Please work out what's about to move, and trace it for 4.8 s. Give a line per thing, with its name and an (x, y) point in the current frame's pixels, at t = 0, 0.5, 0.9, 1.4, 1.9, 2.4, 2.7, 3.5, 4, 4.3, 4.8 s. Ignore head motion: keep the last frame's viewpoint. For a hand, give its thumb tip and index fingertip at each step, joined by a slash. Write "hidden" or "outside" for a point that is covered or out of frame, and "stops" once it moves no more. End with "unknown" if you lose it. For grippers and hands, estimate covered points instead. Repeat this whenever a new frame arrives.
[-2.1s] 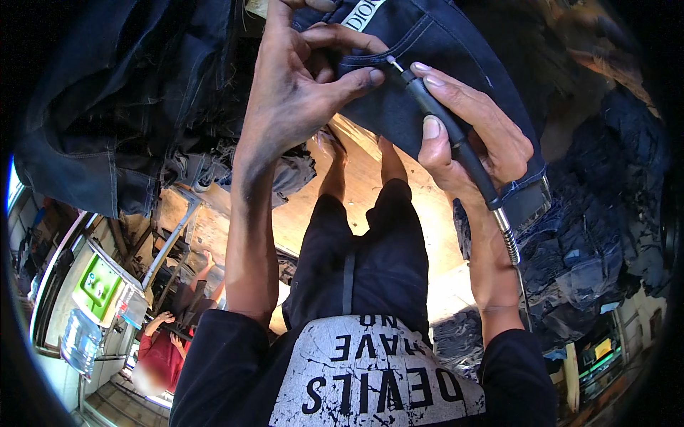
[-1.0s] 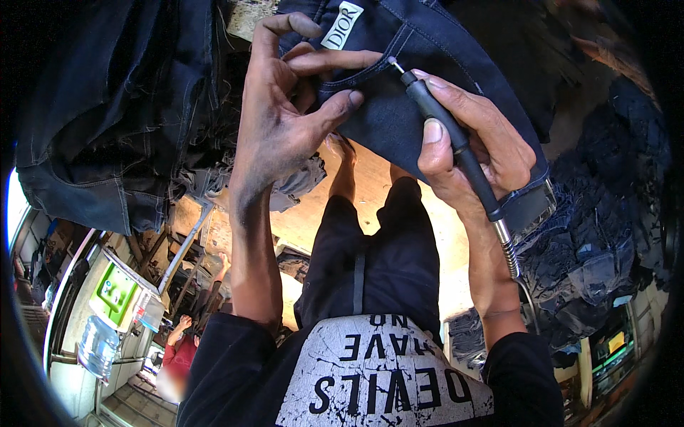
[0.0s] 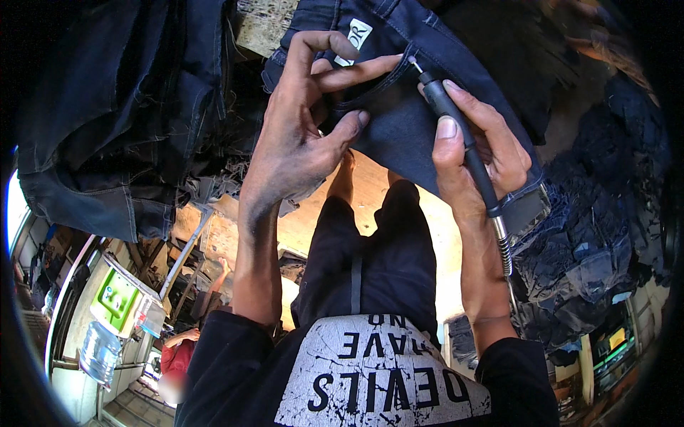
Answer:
black corded rotary tool: (465, 141) (471, 156) (515, 195) (536, 150) (548, 151) (492, 225) (488, 230) (485, 237) (490, 234) (494, 232) (498, 230)
dark denim shorts with white label: (406, 112) (411, 117) (388, 86) (354, 83) (369, 92) (377, 110) (378, 115) (387, 117) (390, 116) (390, 113) (388, 107)
left hand: (363, 112)/(350, 56) (389, 108)/(351, 52) outside (486, 58)/(477, 29) (437, 178)/(414, 157) (418, 179)/(412, 166) (418, 173)/(411, 161) (416, 166)/(407, 159) (416, 163)/(406, 155) (414, 160)/(405, 152) (402, 156)/(404, 146)
right hand: (442, 119)/(449, 86) (449, 131)/(452, 94) (476, 151)/(507, 128) (494, 112)/(524, 89) (490, 121)/(524, 84) (476, 207)/(484, 191) (471, 209)/(475, 195) (466, 216)/(468, 202) (471, 213)/(475, 196) (473, 213)/(480, 195) (478, 209)/(486, 193)

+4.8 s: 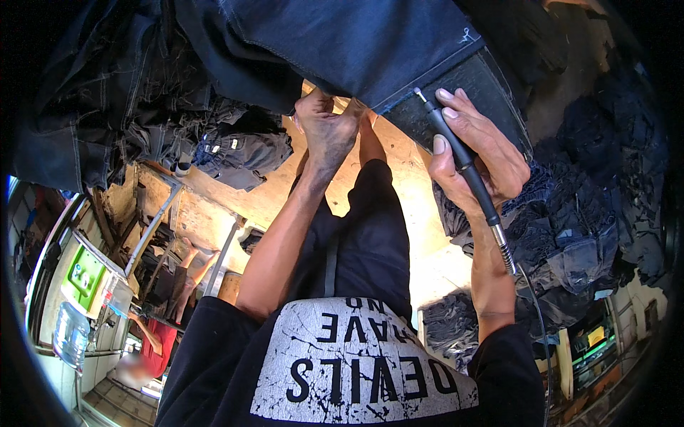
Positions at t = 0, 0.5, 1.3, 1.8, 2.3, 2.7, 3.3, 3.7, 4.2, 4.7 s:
black corded rotary tool: (465, 160) (469, 156) (477, 150) (484, 146) (493, 147) (482, 157) (487, 153) (492, 149) (496, 147) (543, 157)
left hand: (353, 93)/(354, 81) (353, 101)/(357, 77) (359, 92)/(361, 85) (367, 94)/(365, 79) (384, 95)/(345, 64) (389, 93)/(346, 59) (361, 97)/(341, 74) (375, 96)/(354, 73) (383, 96)/(366, 73) (381, 101)/(367, 79)
right hand: (437, 136)/(444, 109) (443, 135)/(450, 106) (456, 125)/(466, 99) (466, 117)/(477, 94) (477, 129)/(481, 100) (463, 137)/(464, 110) (469, 132)/(470, 103) (474, 129)/(477, 101) (476, 127)/(486, 97) (530, 117)/(534, 88)

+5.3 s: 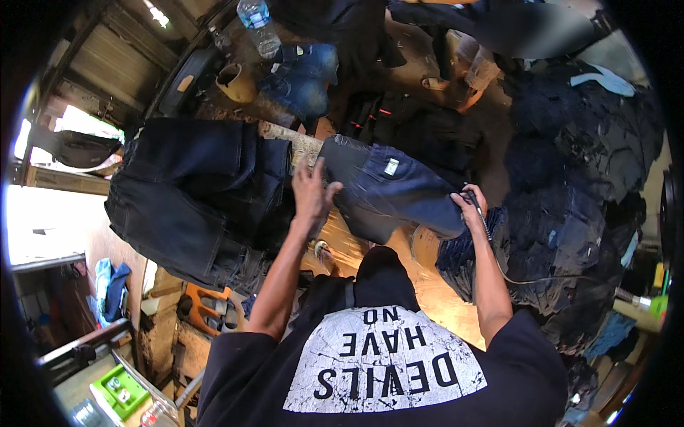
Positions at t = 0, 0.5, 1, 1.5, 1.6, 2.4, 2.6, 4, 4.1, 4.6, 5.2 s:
black corded rotary tool: (478, 210) (486, 207) (424, 201) (366, 182) (380, 182) (365, 182) (364, 188) (362, 184) (362, 184) (363, 180) (363, 175)
dark denim shorts with white label: (387, 190) (442, 202) (408, 186) (352, 170) (347, 172) (350, 167) (350, 166) (350, 171) (351, 171) (351, 169) (348, 174)
left hand: (338, 184)/(323, 164) (421, 208)/(411, 194) (387, 167)/(363, 153) (316, 141)/(304, 131) (329, 166)/(315, 154) (344, 189)/(317, 169) (341, 193)/(313, 171) stops
right hand: (450, 193)/(461, 186) (476, 188)/(481, 186) (414, 195)/(417, 188) (353, 183)/(355, 173) (362, 177)/(364, 169) (354, 181)/(349, 173) (353, 187)/(349, 179) (353, 186)/(347, 175) (353, 185)/(347, 174) (353, 180)/(349, 170) (354, 176)/(352, 165)

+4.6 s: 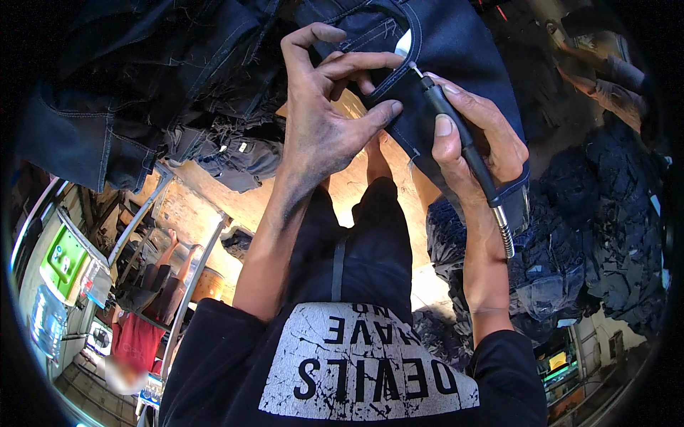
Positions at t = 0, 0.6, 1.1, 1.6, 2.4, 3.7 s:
black corded rotary tool: (462, 135) (468, 125) (471, 116) (504, 144) (492, 229) (480, 229)
dark denim shorts with white label: (449, 85) (435, 90) (425, 87) (433, 86) (424, 96) (438, 127)
left hand: (398, 109)/(347, 36) (399, 111)/(355, 37) (399, 115)/(364, 42) (389, 98)/(343, 26) (443, 184)/(424, 159) (434, 184)/(425, 165)
right hand: (439, 114)/(445, 87) (448, 110)/(460, 81) (444, 103)/(457, 76) (489, 136)/(482, 113) (487, 211)/(495, 196) (471, 213)/(476, 197)

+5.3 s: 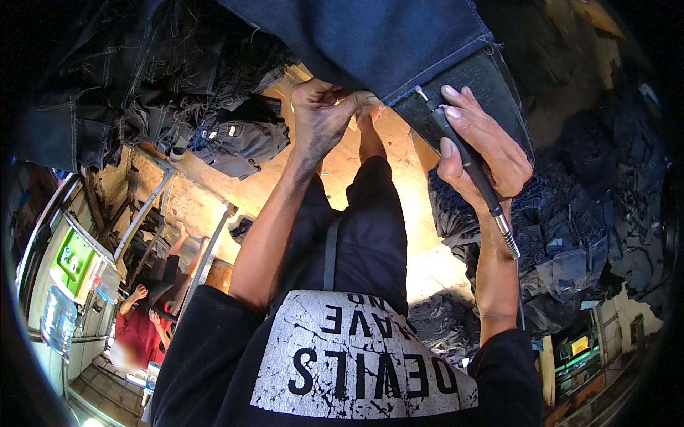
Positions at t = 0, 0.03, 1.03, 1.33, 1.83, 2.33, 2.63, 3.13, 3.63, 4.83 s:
black corded rotary tool: (463, 153) (461, 152) (467, 136) (470, 135) (477, 132) (483, 128) (485, 128) (538, 145) (482, 69) (412, 257)
dark denim shorts with white label: (374, 37) (374, 37) (372, 35) (374, 35) (375, 37) (375, 36) (376, 39) (346, 7) outside (354, 141)
left hand: (373, 98)/(364, 81) (374, 98)/(365, 81) (374, 81)/(364, 69) (369, 82)/(361, 70) (369, 79)/(362, 74) (356, 82)/(360, 70) (369, 69)/(362, 77) (378, 94)/(361, 73) outside (335, 182)/(339, 169)
right hand: (451, 132)/(451, 106) (450, 134)/(449, 107) (448, 120)/(455, 93) (452, 119)/(460, 91) (462, 114)/(468, 87) (470, 111)/(478, 82) (472, 110)/(481, 81) (551, 135)/(541, 100) (471, 23)/(484, 15) (398, 237)/(409, 235)

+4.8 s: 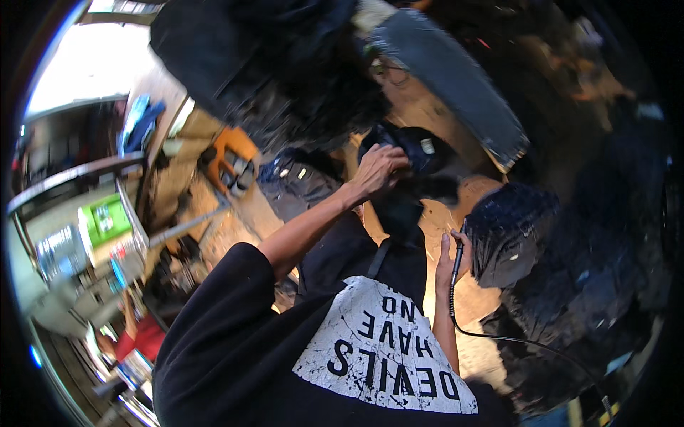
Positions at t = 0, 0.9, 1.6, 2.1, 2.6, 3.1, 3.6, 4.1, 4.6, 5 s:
black corded rotary tool: (458, 256) (429, 294) (522, 259) (498, 198) (467, 99) (499, 105) (435, 69) stops
dark denim shorts with white label: (411, 171) (288, 174) stops
dark denim shorts with white label: (511, 235) (511, 235) (528, 236) (518, 198) (436, 73) (434, 65) (437, 59) (432, 54) (434, 56) (436, 58)
left hand: (403, 176)/(406, 167) (286, 217)/(274, 197) (524, 227)/(535, 216) (515, 124)/(524, 138) (402, 68)/(416, 40) (411, 60)/(404, 32) (407, 57)/(394, 28) (406, 51)/(391, 24) stops
right hand: (447, 237)/(455, 234) (417, 269)/(426, 266) (523, 241)/(534, 246) (494, 186)/(514, 182) (446, 88)/(465, 75) (491, 85)/(491, 79) (424, 63)/(422, 51) stops

